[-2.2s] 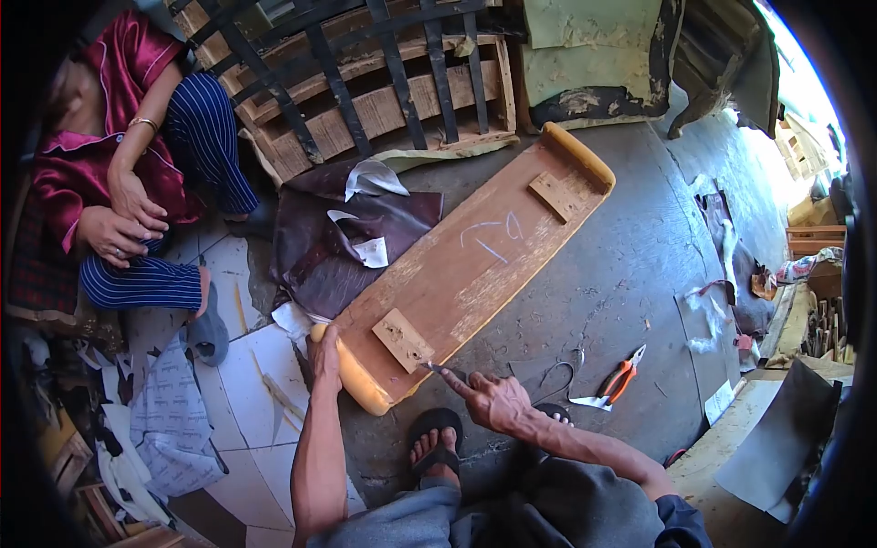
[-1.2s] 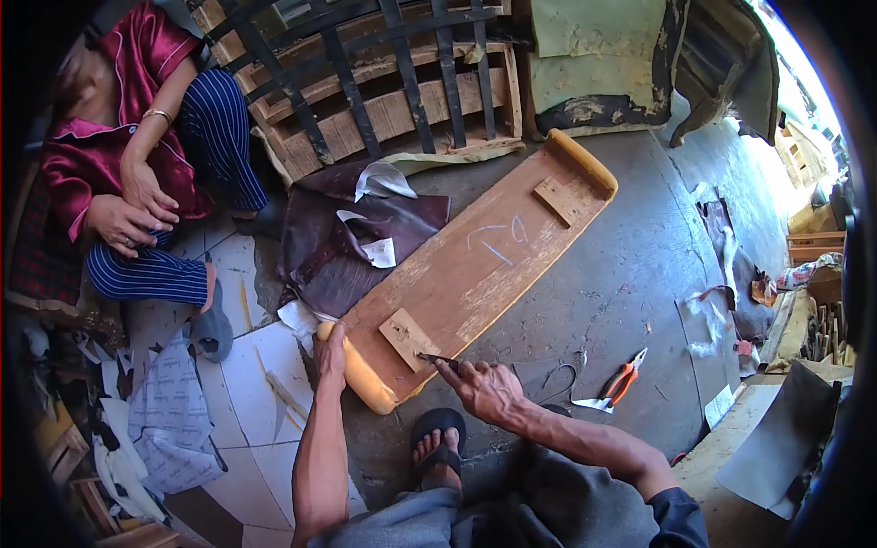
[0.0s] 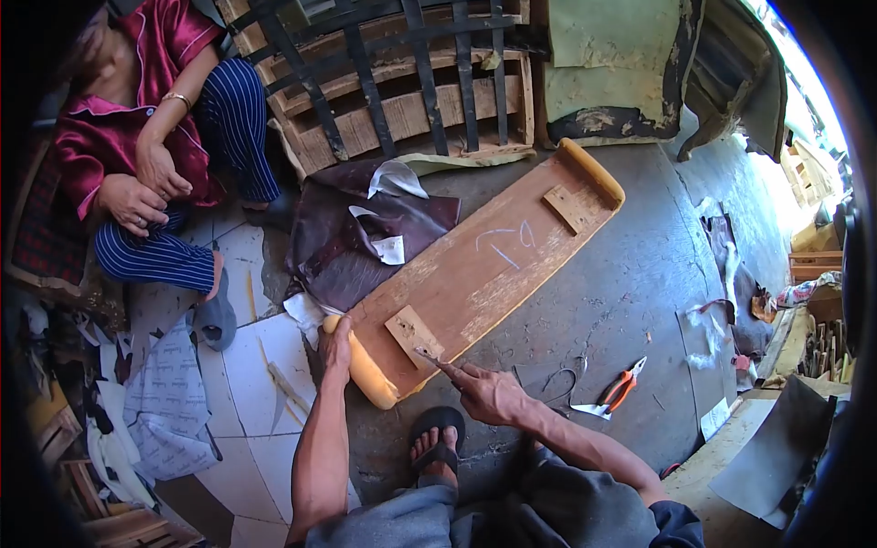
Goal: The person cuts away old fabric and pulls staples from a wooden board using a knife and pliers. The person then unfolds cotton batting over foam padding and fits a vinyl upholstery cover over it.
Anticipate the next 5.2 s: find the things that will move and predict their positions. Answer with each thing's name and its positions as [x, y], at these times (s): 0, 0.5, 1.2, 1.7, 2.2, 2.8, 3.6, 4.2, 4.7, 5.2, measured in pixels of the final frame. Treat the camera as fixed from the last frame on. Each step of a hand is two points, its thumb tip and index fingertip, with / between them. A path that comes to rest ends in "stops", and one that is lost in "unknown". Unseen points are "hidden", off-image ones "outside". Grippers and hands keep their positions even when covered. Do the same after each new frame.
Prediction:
small dark knife: [436, 360] [436, 350] [426, 355] [428, 344] [424, 340] [419, 346] [427, 344] [425, 344] [425, 346] [435, 334]
right hand: [467, 392]/[447, 358] [458, 384]/[448, 349] [447, 388]/[436, 358] [455, 373]/[441, 344] [452, 372]/[438, 343] [434, 386]/[427, 357] [453, 378]/[441, 346] [452, 376]/[438, 343] [447, 377]/[433, 345] [464, 362]/[449, 334]

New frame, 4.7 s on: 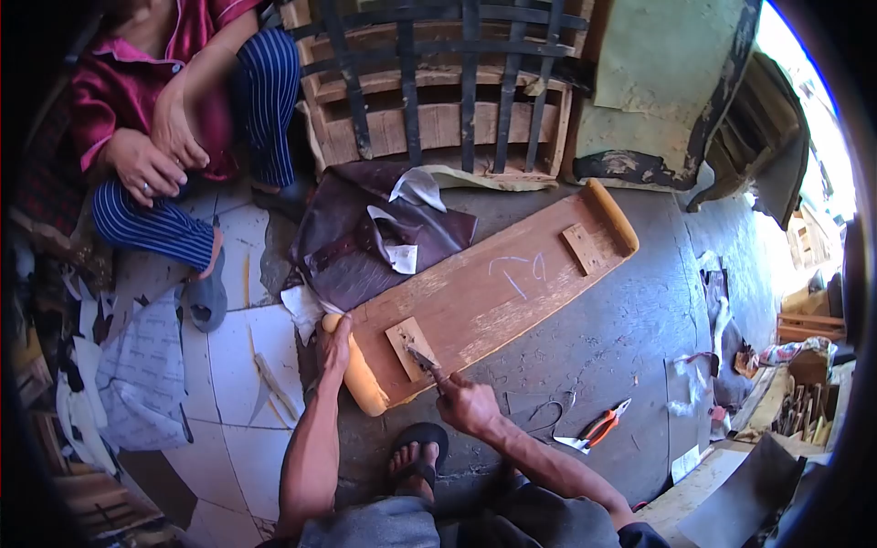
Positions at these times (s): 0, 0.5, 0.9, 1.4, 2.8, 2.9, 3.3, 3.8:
wooden board with foam padding: [484, 295] [484, 296] [482, 295] [486, 291] [486, 293] [493, 300] [539, 313] [537, 311]
small dark knife: [425, 363] [438, 354] [432, 349] [423, 347] [563, 377] [619, 399] hidden hidden
orange-handled pliers: [604, 425] [604, 425] [604, 425] [604, 425] [604, 425] [604, 425] [611, 416] [524, 433]
left hand: [347, 312]/[332, 312] [347, 312]/[337, 310] [347, 311]/[336, 313] [347, 310]/[337, 311] [347, 314]/[336, 314] [358, 325]/[348, 326] [422, 373]/[412, 373] [419, 369]/[405, 371]
right hand: [443, 396]/[432, 363] [463, 386]/[452, 356] [449, 382]/[443, 351] [449, 373]/[434, 351] [550, 399]/[567, 373] [595, 420]/[619, 406] [589, 419]/[622, 414] [520, 452]/[511, 441]

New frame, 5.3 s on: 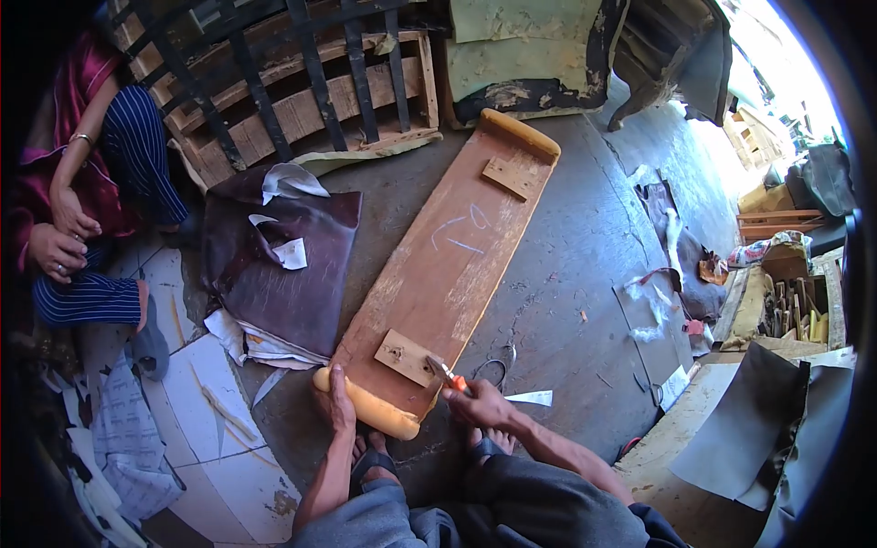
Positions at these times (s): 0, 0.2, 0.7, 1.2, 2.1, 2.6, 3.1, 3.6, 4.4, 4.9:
wooden board with foam padding: [441, 269] [442, 269] [441, 269] [439, 270] [436, 274] [452, 256] [427, 222] [448, 265] [460, 266] [460, 266]
orange-handled pliers: [449, 378] [447, 384] [437, 382] [423, 370] [444, 376] [565, 372] [549, 368] [579, 390] [577, 397] [577, 397]
maroon vinyl cover with white lining: [278, 260] [278, 260] [278, 260] [278, 260] [278, 260] [278, 260] [278, 260] [278, 260] [234, 258] [760, 349]
black cord loop: [489, 373] [489, 373] [489, 373] [489, 373] [489, 373] [489, 373] [509, 353] [621, 274] stops
left hand: [335, 362]/[330, 364] [335, 364]/[329, 366] [335, 361]/[330, 365] [337, 363]/[329, 367] [337, 362]/[329, 367] [331, 375]/[271, 356] [296, 295]/[278, 288] [366, 385]/[334, 375] [248, 243]/[257, 232] [494, 382]/[491, 354]
right hand: [447, 395]/[451, 398] [450, 398]/[459, 387] [440, 396]/[450, 388] [426, 386]/[443, 383] [440, 390]/[441, 394] [552, 378]/[559, 382] [555, 372]/[560, 375] [563, 405]/[577, 399] [515, 385]/[525, 366] [537, 382]/[536, 370]

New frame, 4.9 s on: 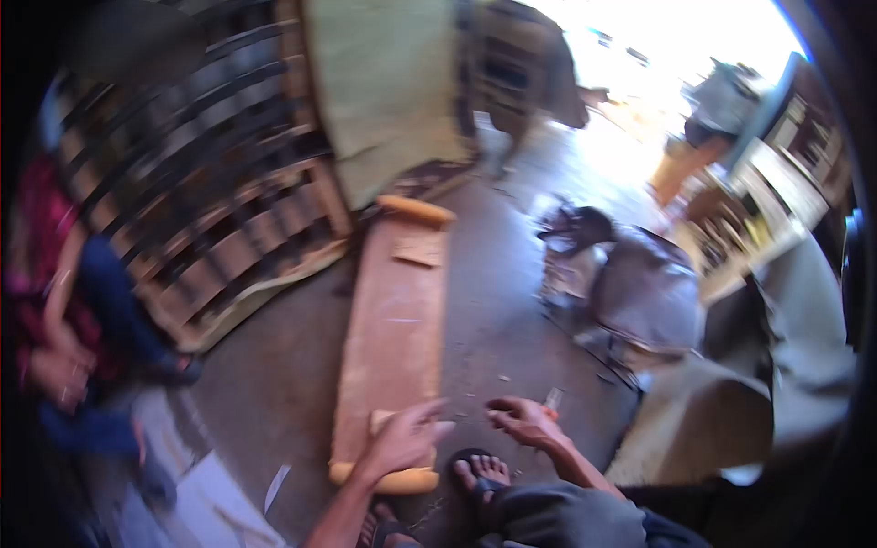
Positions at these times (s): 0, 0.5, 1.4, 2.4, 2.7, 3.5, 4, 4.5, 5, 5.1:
wooden board with foam padding: [395, 340] [395, 340] [395, 340] [339, 352] [330, 352] [368, 358] stops
orange-handled pliers: [551, 407] [551, 407] [551, 407] [551, 407] [551, 407] [479, 439] [367, 486] [385, 460] [367, 486] [367, 487]
maroon vinyl cover with white lining: [641, 290] [641, 290] [643, 313] [549, 254] [542, 285] [530, 296] stops
left hand: [447, 420]/[441, 402] outside/[598, 530] [249, 484]/[268, 464] [254, 469]/[252, 441] [247, 468]/[249, 454] [333, 497]/[341, 481] [332, 498]/[342, 490] stops
right hand: [491, 412]/[490, 404] [475, 430]/[476, 415] [641, 349]/[639, 359] [615, 235]/[609, 219] [521, 370]/[524, 361] [485, 454]/[485, 448] [402, 495]/[380, 478] [402, 474]/[406, 474] [394, 490]/[383, 483] [395, 491]/[386, 484]

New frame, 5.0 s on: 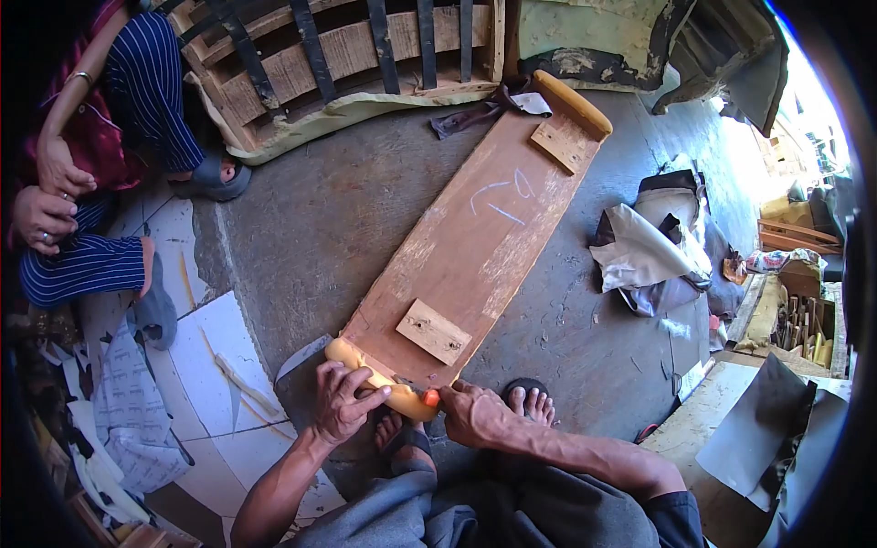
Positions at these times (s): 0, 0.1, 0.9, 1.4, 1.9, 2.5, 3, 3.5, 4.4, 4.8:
orange-handled pliers: [419, 392] [419, 392] [422, 389] [437, 397] [405, 365] [375, 337] [379, 335] [402, 359] [491, 379] [496, 398]
left hand: [372, 394]/[389, 389] [372, 394]/[389, 390] [372, 394]/[390, 389] [371, 395]/[388, 390] [369, 395]/[388, 389] [372, 398]/[386, 386] [372, 398]/[386, 387] [372, 397]/[389, 388] [415, 415]/[424, 401] [428, 420]/[432, 396]
right hand: [452, 409]/[439, 392] [451, 410]/[441, 395] [453, 406]/[444, 393] [461, 411]/[446, 403] [446, 367]/[445, 363] [406, 331]/[402, 332] [411, 332]/[403, 323] [449, 371]/[430, 354] [508, 398]/[509, 386] [489, 421]/[483, 411]

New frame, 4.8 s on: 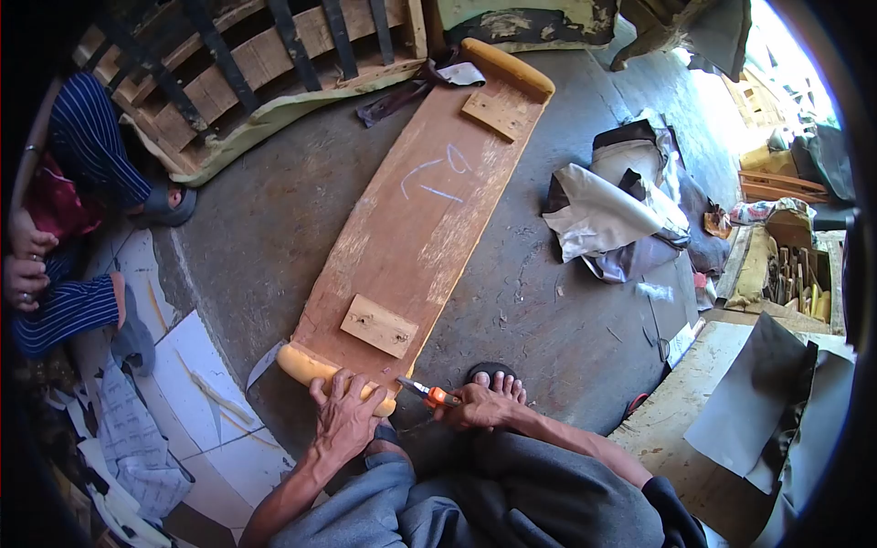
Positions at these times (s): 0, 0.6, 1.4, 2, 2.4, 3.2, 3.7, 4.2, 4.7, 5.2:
wooden board with foam padding: [418, 222] [416, 219] [423, 236] [284, 218] [294, 231] [293, 257] stops
orange-handled pliers: [429, 393] [500, 298] [539, 301] [585, 356] stops
maroon vinyl cover with white lining: [617, 205] [617, 205] [617, 205] [615, 213] [539, 300] [494, 272] [497, 268] [488, 269] [473, 251] [467, 258]
left hand: [383, 416]/[383, 391] [374, 413]/[378, 392] [341, 504]/[312, 439] [155, 375]/[165, 366] [206, 361]/[204, 347] [453, 371]/[457, 338] [427, 352]/[425, 349] [476, 377]/[485, 356] [510, 360]/[484, 343] [425, 336]/[417, 333]
right hand: [448, 412]/[445, 401] [487, 326]/[481, 326] [534, 313]/[534, 311] [626, 212]/[638, 195] [508, 525]/[467, 509] [548, 313]/[555, 312] [570, 309]/[565, 303] [559, 338]/[558, 287] [524, 334]/[510, 305] [514, 330]/[509, 303]

